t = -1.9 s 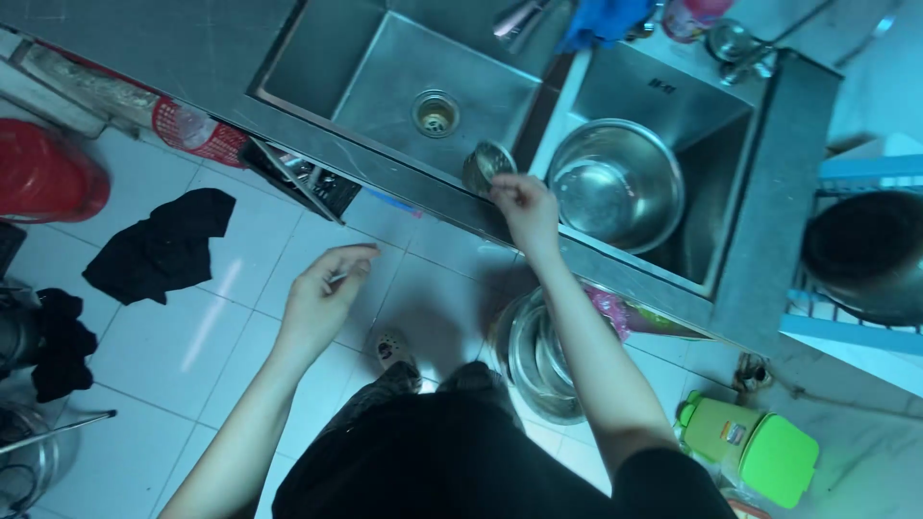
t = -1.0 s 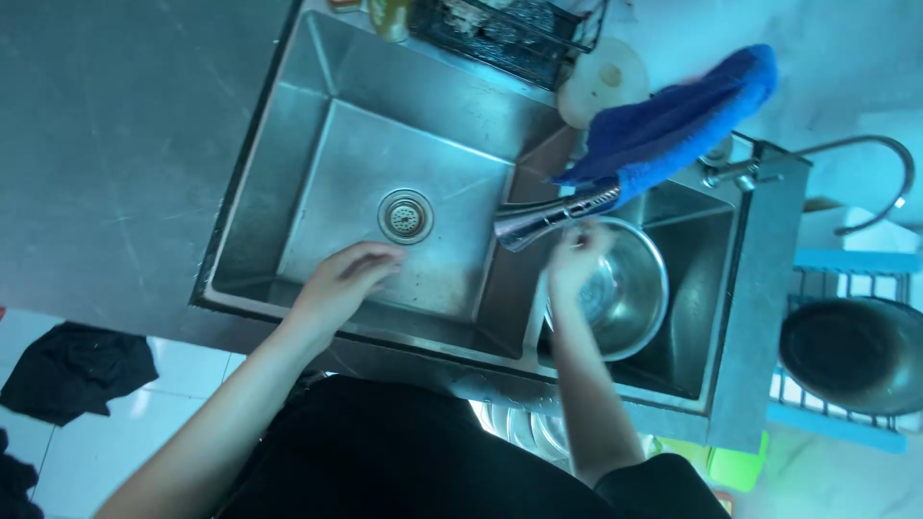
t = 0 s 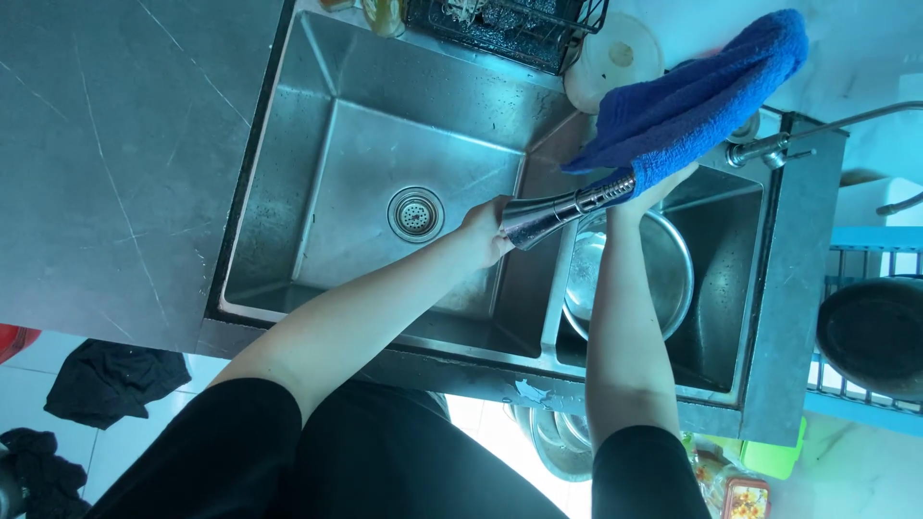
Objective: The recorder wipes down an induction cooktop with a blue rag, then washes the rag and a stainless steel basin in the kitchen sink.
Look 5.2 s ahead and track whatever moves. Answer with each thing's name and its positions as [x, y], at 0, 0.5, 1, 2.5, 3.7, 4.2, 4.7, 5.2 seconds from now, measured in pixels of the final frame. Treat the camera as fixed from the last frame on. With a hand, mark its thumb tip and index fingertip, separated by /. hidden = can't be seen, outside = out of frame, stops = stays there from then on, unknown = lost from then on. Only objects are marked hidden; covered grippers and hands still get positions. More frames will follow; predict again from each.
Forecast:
stainless steel basin: [629, 277] [629, 277] [629, 277] [629, 277] [722, 324] [393, 233] [423, 262] [423, 262]
chrome spray faucet: [555, 213] [555, 213] [555, 213] [513, 187] [518, 217] stops
left hand: [512, 197]/[523, 201] [489, 196]/[492, 223] [356, 234]/[355, 221] [406, 233]/[417, 232] [401, 216]/[410, 213] [307, 190]/[315, 183] [382, 201]/[385, 193] [449, 204]/[450, 193]
right hand: [640, 136]/[685, 133] [537, 231]/[533, 220] [473, 242]/[463, 224] [493, 182]/[523, 156] [794, 417]/[804, 432] [467, 247]/[467, 244] [421, 200]/[417, 187] [571, 208]/[566, 207]

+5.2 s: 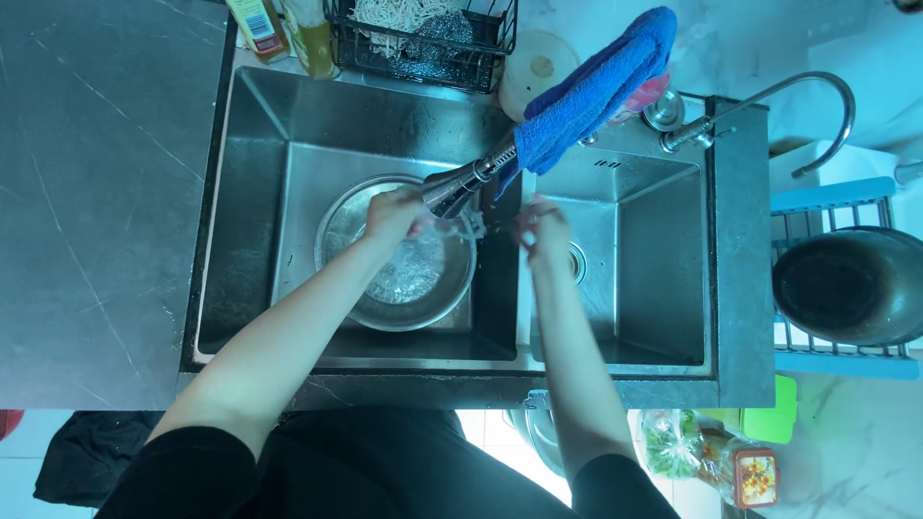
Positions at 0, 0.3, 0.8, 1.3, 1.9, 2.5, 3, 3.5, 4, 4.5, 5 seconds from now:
round yellow-brown root vegetable: hidden hidden hidden hidden hidden outside outside [347, 221] [464, 203] [444, 216] [452, 218]
left hand: [427, 213]/[426, 204] [411, 242]/[404, 229] [399, 296]/[395, 277] [423, 326]/[427, 294] [306, 225]/[268, 175] outside [4, 57]/outside [307, 201]/[342, 189] [432, 177]/[470, 188] [428, 177]/[459, 196] [436, 182]/[472, 208]
right hand: [537, 199]/[533, 199] [613, 148]/[607, 154] [615, 174]/[620, 179] [457, 297]/[450, 285] [451, 268]/[447, 249] [420, 282]/[421, 270] [355, 256]/[349, 250] [641, 168]/[645, 160] [558, 202]/[537, 196] [456, 224]/[457, 206] [474, 201]/[466, 201]

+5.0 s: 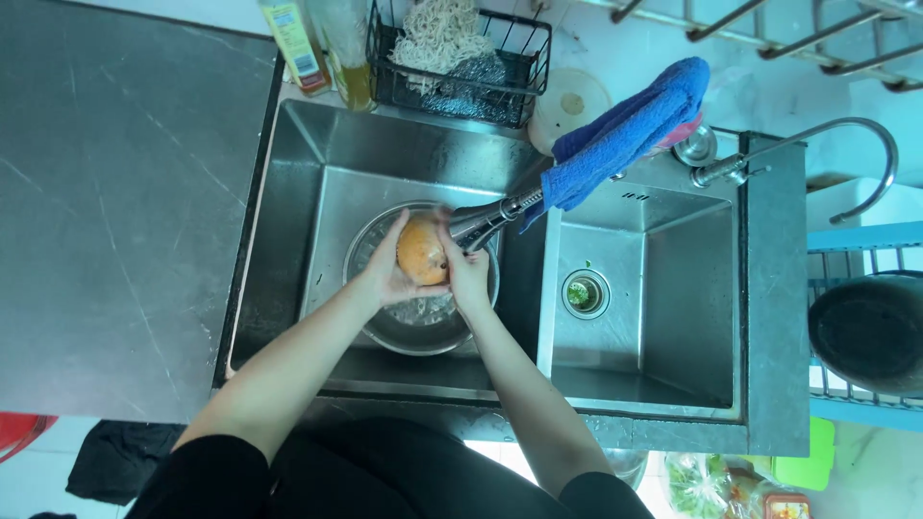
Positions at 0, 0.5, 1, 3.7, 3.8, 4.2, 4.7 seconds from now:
round yellow-brown root vegetable: [423, 251] [439, 266] [430, 275] [409, 315] [400, 321] [388, 356] hidden
clear plastic container: hidden hidden hidden hidden hidden outside [8, 320]
left hand: [406, 214]/[446, 240] [452, 247]/[415, 249] [443, 253]/[399, 249] [415, 279]/[443, 278] [411, 283]/[437, 281] [365, 340]/[385, 328] unknown
right hand: [445, 235]/[438, 233] [618, 205]/[614, 197] [656, 158]/[637, 162] unknown

